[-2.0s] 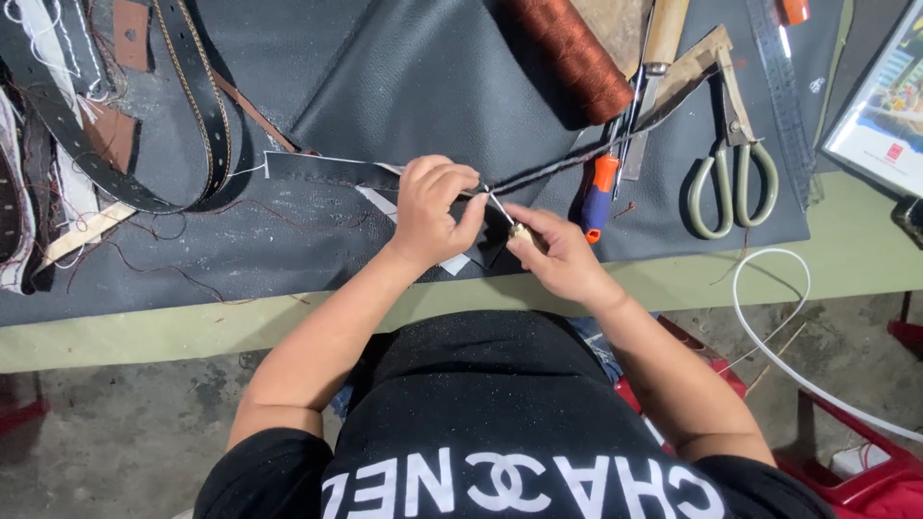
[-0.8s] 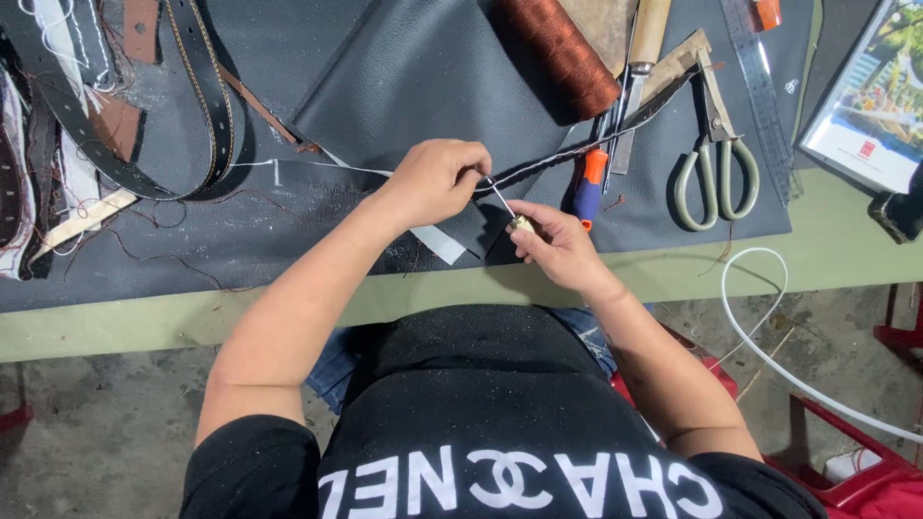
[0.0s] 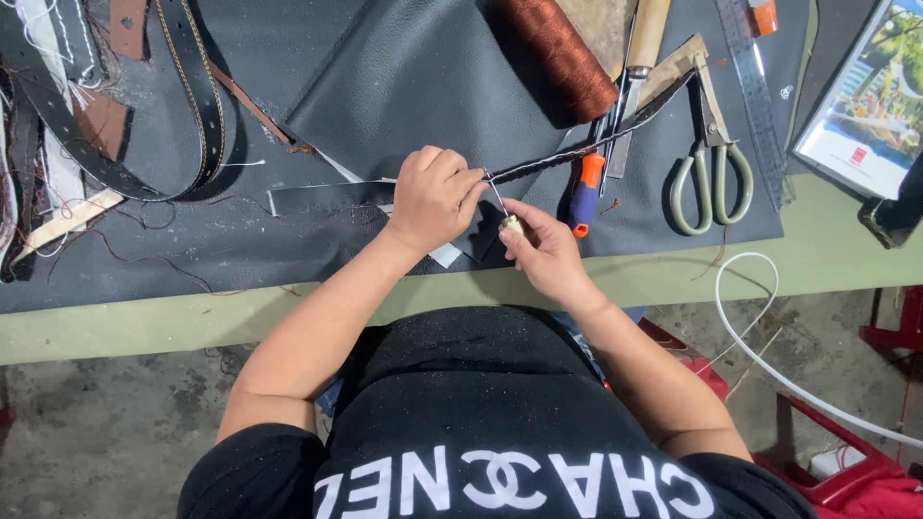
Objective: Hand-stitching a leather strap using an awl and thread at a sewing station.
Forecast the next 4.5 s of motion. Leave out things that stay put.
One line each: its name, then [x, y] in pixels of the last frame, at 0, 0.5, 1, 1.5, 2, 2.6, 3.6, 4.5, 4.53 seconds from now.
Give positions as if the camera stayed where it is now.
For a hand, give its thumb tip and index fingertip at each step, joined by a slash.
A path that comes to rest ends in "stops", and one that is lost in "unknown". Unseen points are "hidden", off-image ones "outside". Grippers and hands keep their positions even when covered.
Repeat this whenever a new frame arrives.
black leather strap: [487, 179] [488, 181] [489, 186] [489, 185] [486, 194] [487, 198] [485, 190] stops
wooden-handled awl: [511, 223] [517, 220] [524, 232] [528, 221] [525, 242] [526, 246] [532, 228] [508, 211] [508, 212]
left hand: [485, 180]/[479, 176] [487, 177]/[476, 183] [489, 178]/[478, 189] [485, 182]/[478, 189] [484, 187]/[476, 194] [485, 190]/[475, 194] stops
right hand: [505, 234]/[503, 205] [513, 231]/[511, 200] [519, 244]/[515, 212] [525, 235]/[517, 210] [527, 250]/[512, 224] [530, 252]/[515, 228] [530, 235]/[526, 211] [505, 219]/[497, 195] [503, 218]/[495, 195]

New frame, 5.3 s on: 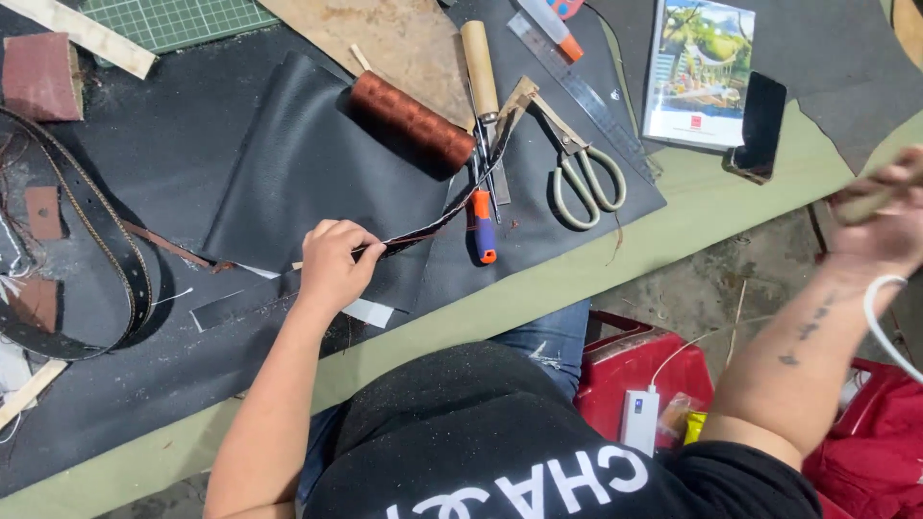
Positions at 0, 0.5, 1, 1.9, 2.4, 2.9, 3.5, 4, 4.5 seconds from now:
black leather strap: [378, 245] [373, 254] [350, 246] [386, 237] [402, 219] [332, 238] [376, 240] [374, 244] [345, 251]
wooden-handled awl: [862, 205] [814, 230] [591, 210] [410, 177] [531, 121] [518, 149] [531, 176] [549, 173] [382, 246]
length of brown thread: [577, 242] [568, 241] [515, 300] [393, 348] [328, 373] stops
left hand: [379, 243]/[378, 252] [372, 260]/[372, 251] [295, 248]/[321, 251] [438, 262]/[395, 223] [324, 315]/[347, 312] [102, 377]/[92, 404] [344, 265]/[341, 249] [346, 243]/[351, 250] [343, 255]/[340, 240]
right hand: outside [775, 231]/[818, 220] [555, 229]/[553, 204] [375, 183]/[380, 201] [502, 106]/[501, 107] [495, 130]/[490, 139] [534, 159]/[527, 160] [531, 151]/[545, 135] [364, 256]/[361, 243]

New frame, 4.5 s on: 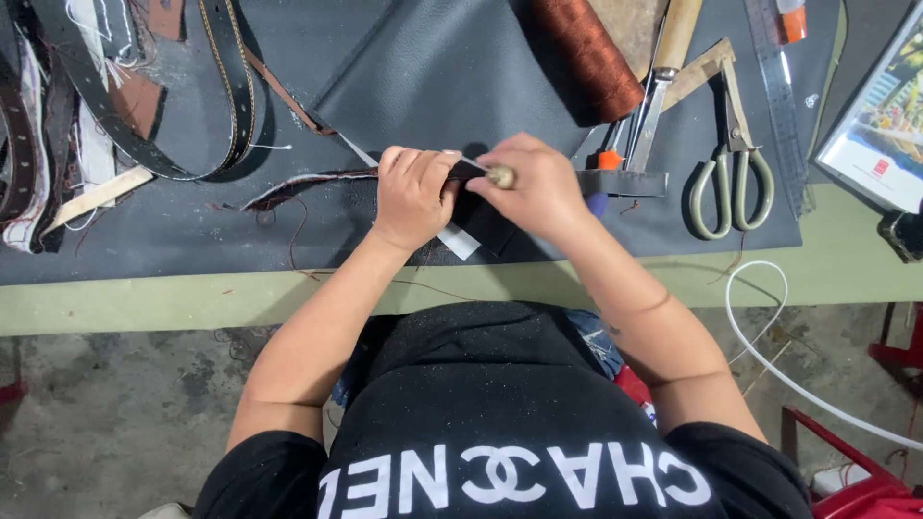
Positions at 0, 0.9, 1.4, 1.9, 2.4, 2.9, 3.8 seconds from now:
black leather strap: [459, 167] [455, 171] [438, 164] [370, 140] [435, 156] [458, 155] [466, 153]
wooden-handled awl: [500, 177] [698, 147] [887, 180] [870, 181] [854, 182] [590, 190] [509, 207]
length of brown thread: [397, 281] [530, 156] [602, 167] [595, 164] [589, 161] [604, 183] [639, 234]
left hand: [452, 170]/[457, 154] [454, 169]/[451, 157] [415, 163]/[421, 159] [359, 153]/[352, 150] [441, 160]/[442, 153] [468, 158]/[468, 144] [470, 159]/[477, 145]
right hand: [478, 180]/[480, 166] [671, 141]/[679, 111] outside unknown

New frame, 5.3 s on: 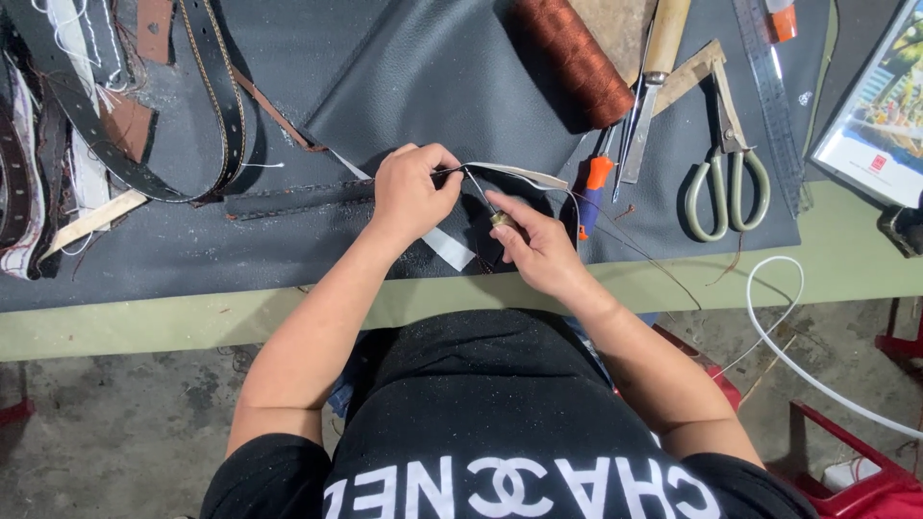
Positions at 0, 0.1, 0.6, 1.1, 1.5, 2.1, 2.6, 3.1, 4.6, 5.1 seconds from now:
black leather strap: [453, 169] [453, 169] [457, 165] [456, 159] [457, 163] [465, 198] [478, 195] stops
wooden-handled awl: [499, 221] [499, 219] [506, 209] [498, 208] [491, 207] [509, 227] [509, 227] [509, 225] [519, 227] [520, 230]
left hand: [456, 174]/[456, 169] [457, 174]/[455, 169] [462, 171]/[460, 172] [461, 168]/[457, 172] [462, 169]/[458, 172] [455, 201]/[457, 209] [477, 189]/[478, 196] [468, 178]/[474, 186] [486, 205]/[505, 148] [479, 202]/[491, 151]
right hand: [500, 226]/[490, 196] [500, 226]/[489, 196] [504, 218]/[488, 193] [499, 213]/[484, 185] [493, 209]/[479, 179] [508, 240]/[503, 210] [507, 237]/[502, 207] [506, 234]/[501, 204] [515, 235]/[510, 204] [515, 237]/[509, 206]

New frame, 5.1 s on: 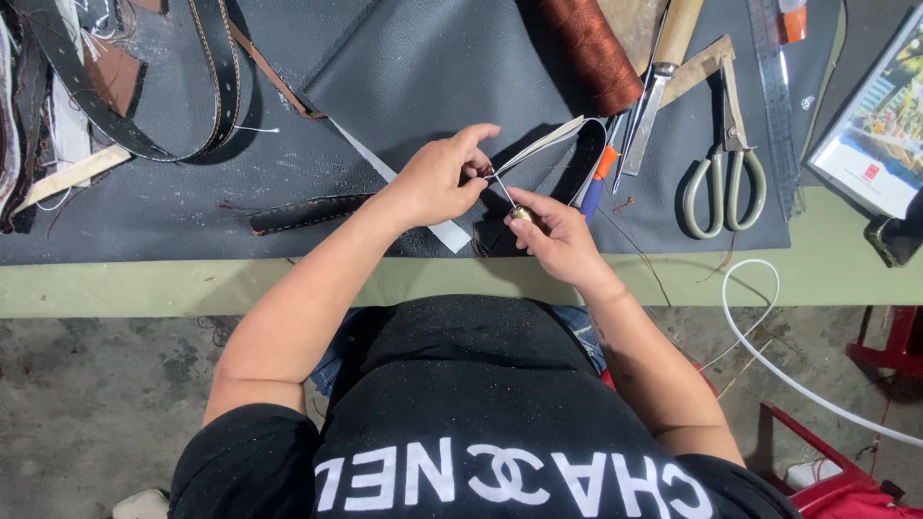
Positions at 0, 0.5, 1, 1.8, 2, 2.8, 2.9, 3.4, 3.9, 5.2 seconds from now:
wooden-handled awl: [519, 215] [520, 212] [520, 213] [514, 221] [515, 222] [527, 221] [529, 218] [536, 211] [535, 222] [535, 229]
left hand: [480, 183]/[496, 131] [489, 180]/[493, 160] [488, 179]/[489, 172] [486, 178]/[478, 187] [486, 179]/[478, 187] [489, 172]/[485, 163] [493, 170]/[489, 167] [488, 168]/[486, 172] [487, 172]/[487, 177] [490, 178]/[491, 181]
right hand: [514, 222]/[510, 190] [515, 221]/[511, 188] [515, 221]/[512, 188] [512, 227]/[512, 198] [511, 228]/[513, 200] [520, 229]/[520, 198] [522, 227]/[521, 195] [532, 223]/[523, 194] [528, 232]/[523, 202] [529, 242]/[525, 208]

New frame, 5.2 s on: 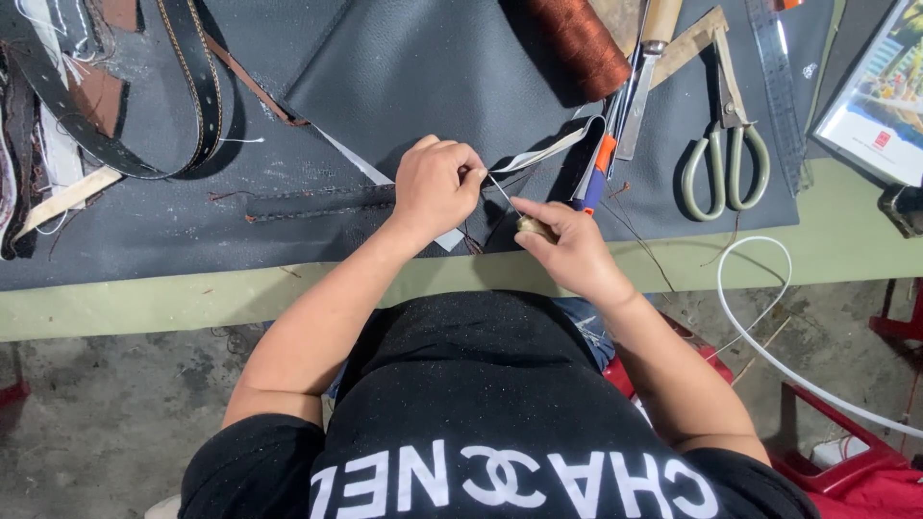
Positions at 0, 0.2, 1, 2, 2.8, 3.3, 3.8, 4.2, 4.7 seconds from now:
black leather strap: [473, 172] [474, 171] [470, 172] [466, 162] [463, 155] [462, 151] [461, 158] stops
wooden-handled awl: [526, 223] [526, 226] [532, 216] [518, 209] [506, 201] [526, 191] [534, 222] [529, 210] [534, 182]
length of brown thread: [632, 231] [632, 231] [632, 231] [632, 231] [632, 231] [549, 157] [540, 154] [540, 154] [510, 146]
left hand: [477, 174]/[478, 178] [477, 175]/[477, 178] [476, 173]/[478, 173] [469, 165]/[473, 169] [465, 155]/[471, 163] [461, 151]/[467, 156] [461, 157]/[467, 161] stops
right hand: [521, 237]/[515, 203] [523, 238]/[517, 203] [529, 227]/[521, 199] [511, 220]/[511, 190] [501, 211]/[500, 180] [522, 196]/[521, 168] [527, 233]/[520, 206] [523, 222]/[520, 193] [536, 184]/[527, 161]

